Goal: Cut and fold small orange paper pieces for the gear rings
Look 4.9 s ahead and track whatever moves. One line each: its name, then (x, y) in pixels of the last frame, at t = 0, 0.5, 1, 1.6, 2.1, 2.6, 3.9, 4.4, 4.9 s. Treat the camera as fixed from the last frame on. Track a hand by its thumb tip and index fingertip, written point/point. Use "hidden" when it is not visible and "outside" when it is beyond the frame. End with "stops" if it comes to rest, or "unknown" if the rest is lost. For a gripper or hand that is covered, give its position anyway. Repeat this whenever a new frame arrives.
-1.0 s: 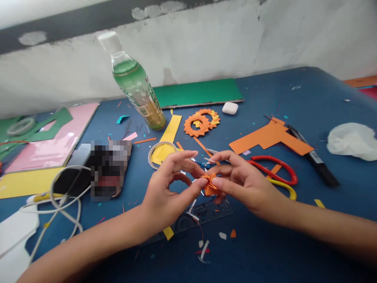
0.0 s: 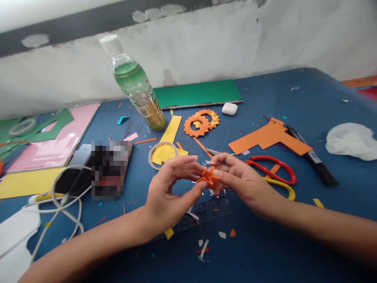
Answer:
left hand: (205, 187)/(199, 159) (203, 187)/(199, 161) (202, 187)/(200, 164) (203, 183)/(200, 165) (205, 181)/(195, 175) (209, 186)/(199, 179) (215, 231)/(218, 228) (211, 210)/(215, 193) (216, 213)/(221, 188)
right hand: (212, 170)/(212, 166) (217, 176)/(217, 181) (219, 181)/(213, 180) (217, 185)/(209, 180) (217, 184)/(208, 179) (216, 187)/(210, 186) (235, 219)/(247, 221) (209, 222)/(185, 206) (202, 232)/(182, 207)

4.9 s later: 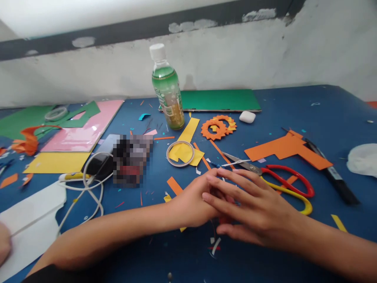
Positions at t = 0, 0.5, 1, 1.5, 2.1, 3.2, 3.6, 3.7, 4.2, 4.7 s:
small folded orange paper piece: hidden (234, 210) (232, 208) (224, 197) (214, 180) (223, 174) (225, 178) (222, 178) (230, 205) (230, 205)
blue and silver drawing compass: (220, 167) (220, 167) (220, 167) (220, 167) (221, 166) (262, 161) (277, 139) (276, 139) (269, 153) (263, 155)
left hand: (235, 209)/(240, 186) (238, 204)/(235, 178) (238, 197)/(231, 168) (232, 184)/(226, 167) (221, 172)/(215, 164) (217, 163)/(217, 164) (221, 180)/(226, 173) (219, 178)/(225, 170) (216, 169)/(218, 172) (226, 197)/(239, 193)
right hand: (221, 224)/(204, 198) (239, 193)/(245, 202) (242, 169)/(235, 171) (243, 163)/(236, 149) (241, 152)/(243, 161) (247, 152)/(242, 154) (260, 136)/(249, 142) (258, 138)/(249, 146) (249, 149)/(238, 155) (247, 151)/(233, 156)

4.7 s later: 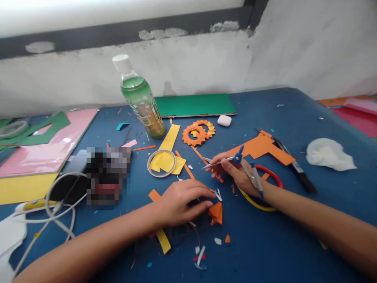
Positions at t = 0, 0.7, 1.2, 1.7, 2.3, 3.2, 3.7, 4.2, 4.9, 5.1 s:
small folded orange paper piece: (216, 213) (221, 219) (202, 182) (199, 179) stops
blue and silver drawing compass: (238, 159) (244, 163) (259, 167) (255, 163) (251, 169) (252, 169) (251, 172) stops
left hand: (207, 206)/(219, 200) (211, 222)/(223, 219) (198, 185)/(200, 183) (192, 177)/(196, 177) stops
right hand: (221, 159)/(211, 163) (214, 165)/(214, 166) (219, 173)/(225, 170) (219, 172)/(221, 171) (215, 175)/(217, 176) (216, 173)/(218, 174) (215, 176)/(216, 177) (216, 174)/(216, 176) (217, 177)/(217, 179) (217, 178)/(218, 179)

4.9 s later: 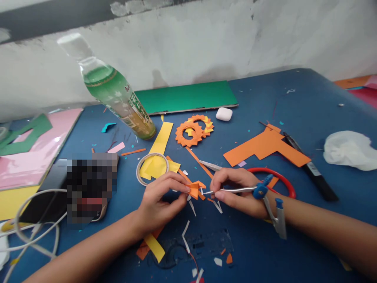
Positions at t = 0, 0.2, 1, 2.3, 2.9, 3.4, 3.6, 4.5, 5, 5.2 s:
small folded orange paper piece: (196, 189) (196, 189) (196, 184) (197, 186) (196, 187) (195, 188) (196, 189) (194, 189) (191, 182) (191, 181)
blue and silver drawing compass: (261, 191) (261, 191) (261, 189) (259, 186) (257, 186) (255, 189) (254, 188) (250, 223) (250, 215) (252, 207)
left hand: (186, 191)/(189, 194) (186, 191)/(190, 194) (186, 188)/(189, 185) (186, 189)/(190, 189) (186, 191)/(190, 191) (187, 193)/(190, 194) (188, 194)/(191, 196) (187, 192)/(190, 194) (186, 188)/(184, 183) (185, 187)/(183, 183)
right hand: (214, 193)/(215, 194) (215, 194)/(216, 194) (215, 191)/(215, 191) (213, 188)/(213, 188) (212, 185)/(214, 186) (211, 185)/(213, 187) (210, 186)/(214, 187) (213, 198)/(207, 202) (212, 195)/(209, 196) (212, 191)/(210, 189)

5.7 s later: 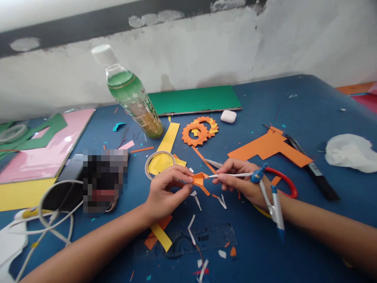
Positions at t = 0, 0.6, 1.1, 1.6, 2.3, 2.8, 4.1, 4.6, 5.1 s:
small folded orange paper piece: (199, 179) (199, 181) (200, 181) (202, 185) (202, 188) (203, 195) (205, 190) stops
blue and silver drawing compass: (257, 177) (255, 172) (248, 161) (242, 159) (239, 160) (242, 161) (246, 160) (244, 165) (243, 167)
left hand: (191, 185)/(192, 184) (191, 187)/(193, 187) (191, 187)/(193, 188) (193, 189)/(195, 190) (195, 192)/(197, 193) (203, 210)/(200, 198) (199, 186)/(200, 184) (205, 192)/(203, 188) (201, 190)/(203, 191)
right hand: (215, 175)/(217, 176) (216, 173)/(224, 179) (216, 171)/(225, 178) (215, 168)/(218, 174) (218, 166)/(219, 176) (216, 170)/(217, 179) (219, 167)/(219, 178) (215, 175)/(215, 183) (213, 177)/(214, 186)

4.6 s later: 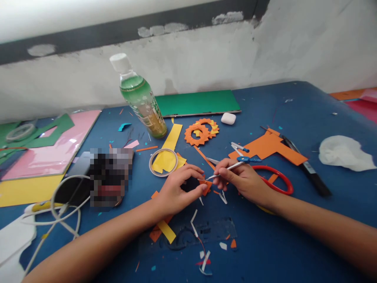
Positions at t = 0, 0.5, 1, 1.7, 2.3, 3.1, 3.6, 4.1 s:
blue and silver drawing compass: (243, 160) (242, 161) (245, 155) (218, 168) stops
tiny white tape strip: hidden hidden hidden (216, 211) (211, 204) (210, 202) (210, 200) (209, 198)
left hand: (207, 186)/(206, 183) (204, 184)/(205, 185) (201, 183)/(203, 185) (208, 216)/(211, 211) (206, 204)/(208, 204) (206, 204)/(208, 204) (205, 200)/(208, 200) (204, 199)/(207, 199)
right hand: (217, 169)/(216, 177) (215, 171)/(216, 181) (219, 163)/(218, 173) (222, 181)/(230, 182) (222, 208)/(216, 207) (219, 209)/(211, 206) (221, 204)/(217, 205) (217, 203)/(213, 199)

